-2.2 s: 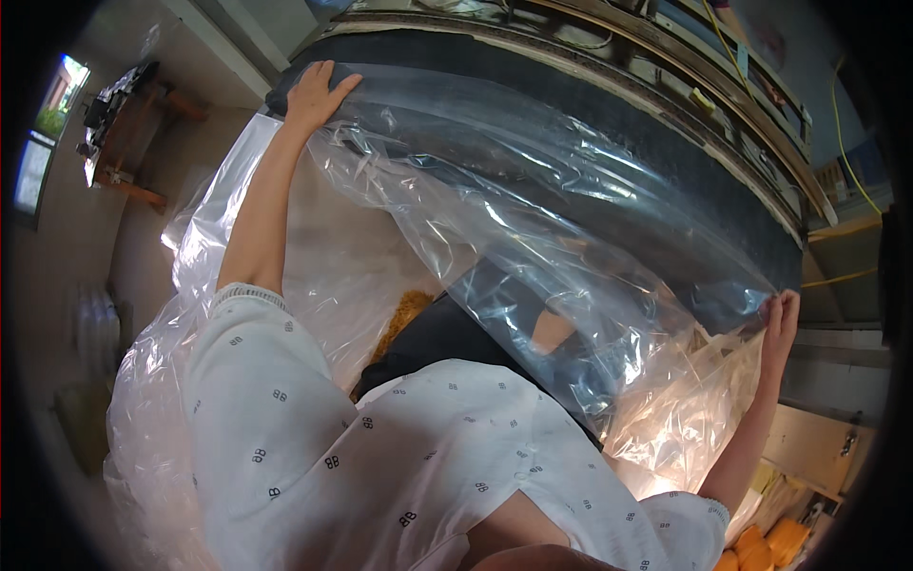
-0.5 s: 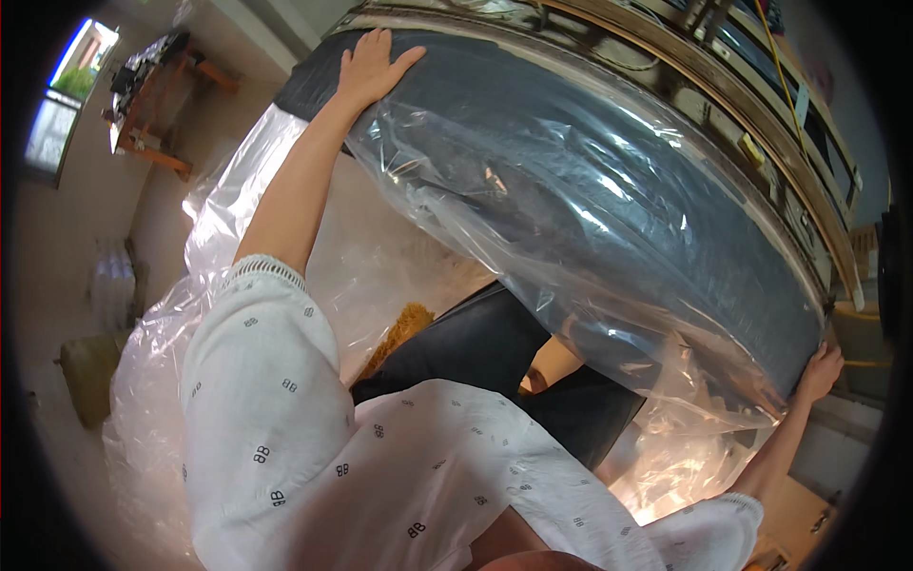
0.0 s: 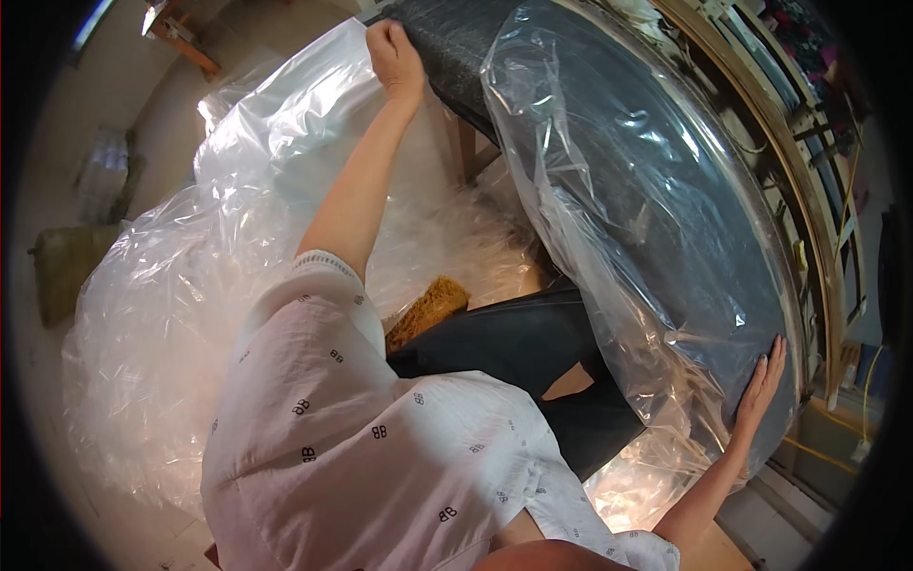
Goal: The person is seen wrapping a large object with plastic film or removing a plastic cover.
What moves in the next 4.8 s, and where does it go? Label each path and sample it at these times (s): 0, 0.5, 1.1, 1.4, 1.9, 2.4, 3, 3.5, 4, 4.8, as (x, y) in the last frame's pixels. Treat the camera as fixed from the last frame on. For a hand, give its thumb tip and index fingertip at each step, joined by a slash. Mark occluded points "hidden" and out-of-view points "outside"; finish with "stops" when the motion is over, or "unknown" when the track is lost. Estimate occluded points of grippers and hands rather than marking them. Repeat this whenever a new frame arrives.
clear plastic sheet: (642, 243) (645, 235) (647, 206) (647, 206) (647, 206) (647, 206) (647, 206) (647, 206) hidden hidden
clear plastic sheet: (242, 228) (254, 207) (172, 293) (193, 279) (185, 300) (661, 333) (652, 483) (646, 460) (655, 348) (640, 257)
left hand: (402, 25)/(394, 27) (336, 103)/(329, 104) (435, 239)/(415, 224) (398, 351)/(403, 343) (541, 461)/(558, 446) (612, 227)/(651, 18) (761, 363)/(764, 356) (398, 111)/(435, 100) outside (560, 21)/(549, 16)
right hand: (766, 358)/(779, 337) (772, 349)/(783, 330) (450, 131)/(447, 113) (457, 136)/(448, 111) (427, 142)/(446, 123) (779, 497)/(790, 483) (694, 559)/(714, 547) (768, 456)/(778, 450) (791, 415)/(785, 422) (744, 415)/(745, 421)

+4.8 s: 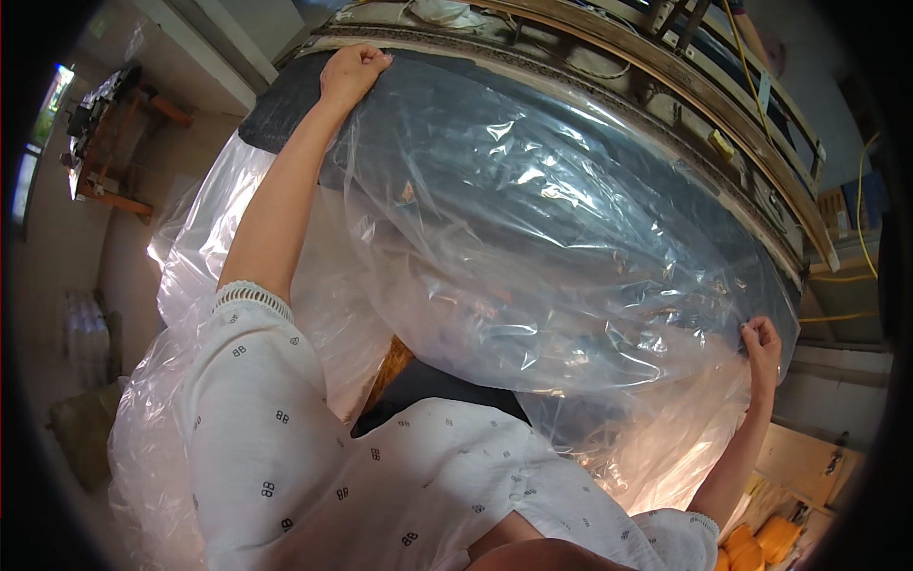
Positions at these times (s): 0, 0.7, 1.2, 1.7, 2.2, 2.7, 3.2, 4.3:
clear plastic sheet: (535, 243) (528, 239) (514, 237) (517, 292) (616, 335) (590, 310) (583, 307) (602, 271)
left hand: (388, 61)/(380, 60) (391, 39)/(391, 41) (342, 18)/(344, 13) (298, 70)/(297, 54) (300, 48)/(296, 44) (238, 45)/(237, 50) (180, 68)/(185, 65) (320, 38)/(310, 39)
right hand: (745, 327)/(749, 333) (744, 327)/(748, 330) (746, 321)/(748, 327) (666, 426)/(659, 425) (812, 407)/(810, 391) (772, 339)/(766, 336) (772, 314)/(776, 308) (798, 287)/(798, 283)

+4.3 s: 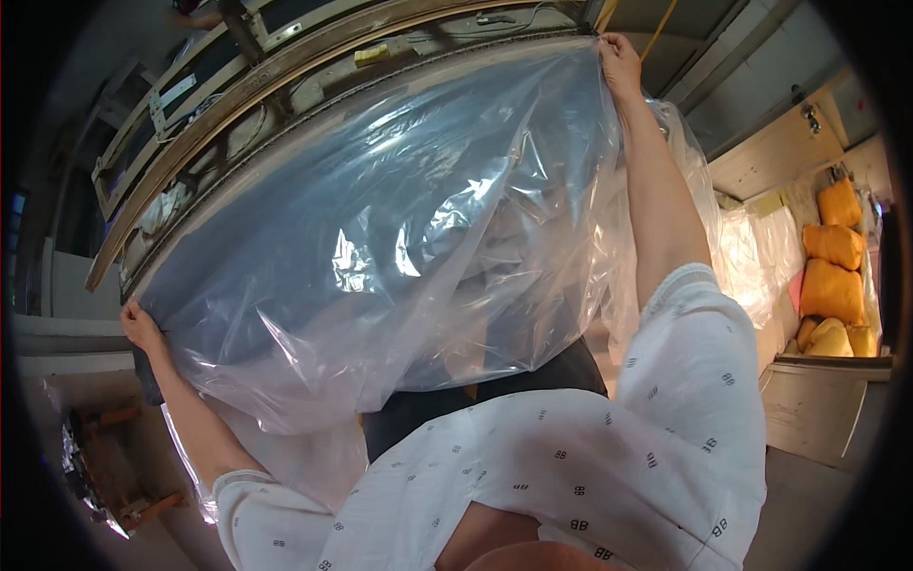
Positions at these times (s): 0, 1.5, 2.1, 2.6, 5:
clear plastic sheet: (407, 243) (406, 222) (446, 301) (394, 367) (370, 341)
left hand: (132, 298)/(130, 303) (118, 301)/(120, 299) (373, 129)/(332, 65) (119, 434)/(118, 430) (144, 309)/(147, 309)
right hand: (599, 41)/(597, 39) (581, 40)/(595, 39) (607, 131)/(600, 134) (543, 266)/(548, 250) (515, 62)/(513, 38)

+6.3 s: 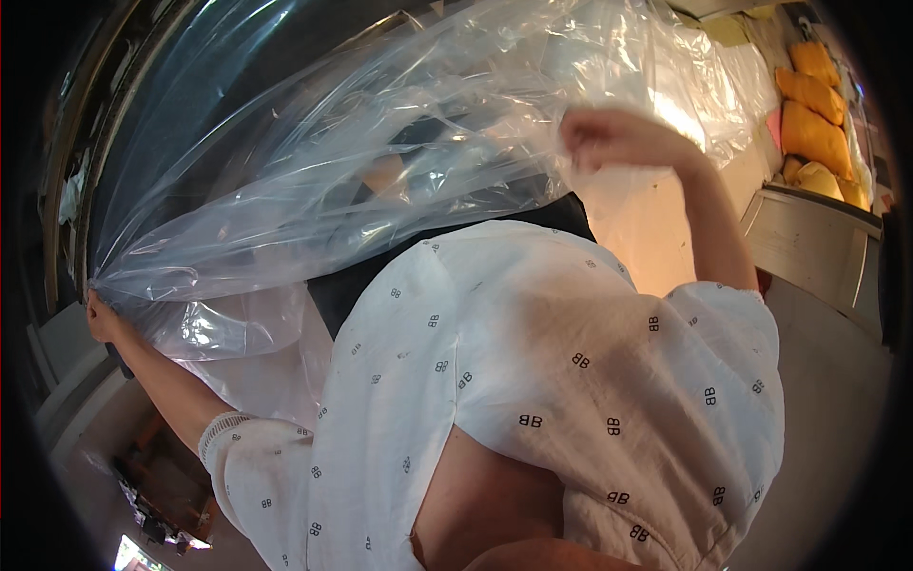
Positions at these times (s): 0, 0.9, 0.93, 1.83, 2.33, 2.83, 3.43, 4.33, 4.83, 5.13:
clear plastic sheet: (357, 171) (338, 131) (347, 135) (333, 140) (391, 125) (424, 17) (368, 119) (348, 87) (337, 120) (289, 109)
left hand: (92, 284)/(93, 293) (95, 274)/(97, 276) (94, 277)/(96, 278) (95, 272)/(96, 276) (98, 272)/(99, 275) (101, 301)/(102, 305) (113, 345)/(116, 352) (111, 349)/(112, 355) (147, 440)/(145, 434) (135, 421)/(124, 416)
right hand: (579, 141)/(576, 128) outside outside (502, 185)/(562, 18) (700, 107)/(700, 92) unknown

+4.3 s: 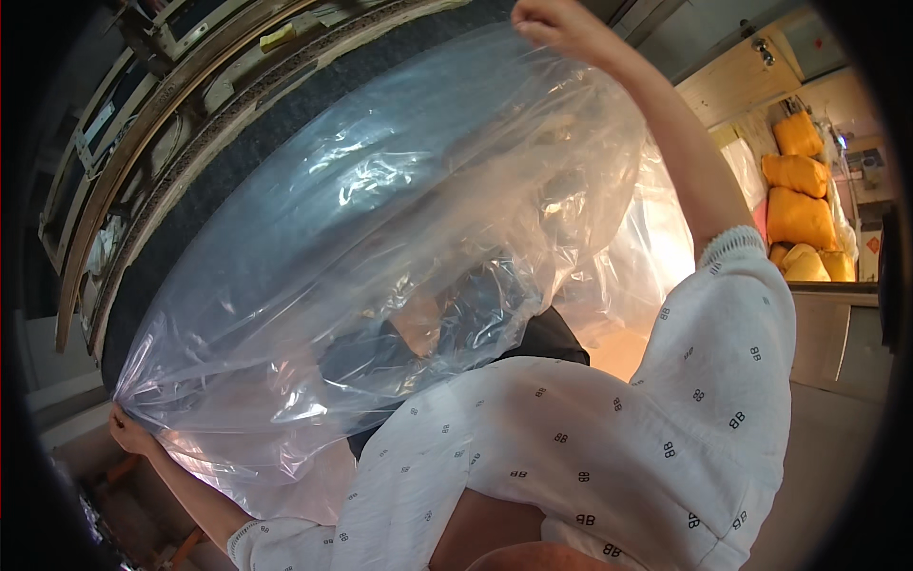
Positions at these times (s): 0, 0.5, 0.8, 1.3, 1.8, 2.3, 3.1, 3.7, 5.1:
clear plastic sheet: (392, 250) (380, 279) (345, 274) (339, 234) (336, 218) (331, 221) (347, 283) (438, 312) (449, 222)
left hand: (114, 408)/(113, 411) (143, 502)/(140, 494) (136, 484)/(123, 474) (93, 342)/(95, 341) (90, 333)/(92, 340) (89, 352)/(95, 347) (92, 342)/(84, 328) (137, 476)/(131, 462) (125, 394)/(130, 394)
right hand: (525, 28)/(528, 27) (479, 37)/(481, 35) outside outside outside outside (447, 110)/(461, 120) (546, 115)/(541, 110) (658, 16)/(656, 7)

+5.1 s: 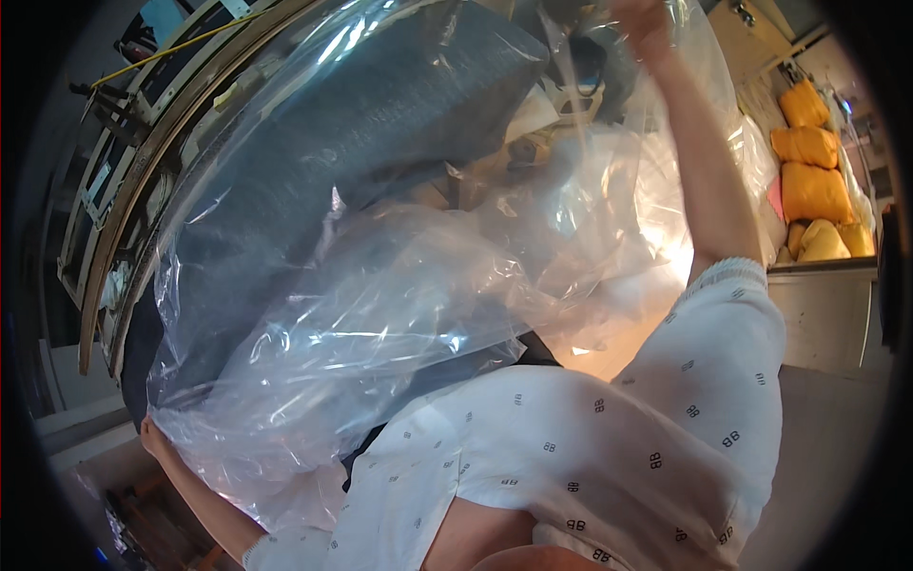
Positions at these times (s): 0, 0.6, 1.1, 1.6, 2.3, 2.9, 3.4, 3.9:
clear plastic sheet: (407, 243) (328, 305) (330, 333) (335, 320) (330, 286) (325, 283) (297, 306) (316, 320)
left hand: (143, 406)/(149, 405) (138, 382)/(142, 380) (120, 362)/(123, 363) (131, 342)/(130, 343) (139, 386)/(140, 385) (139, 394)/(138, 390) (129, 483)/(125, 475) (176, 499)/(175, 495)
right hand: outside (508, 12)/(506, 0) (365, 338)/(359, 323) (514, 161)/(487, 145) (498, 78)/(488, 96) (415, 82)/(415, 63) (356, 112)/(349, 85) (357, 69)/(365, 61)

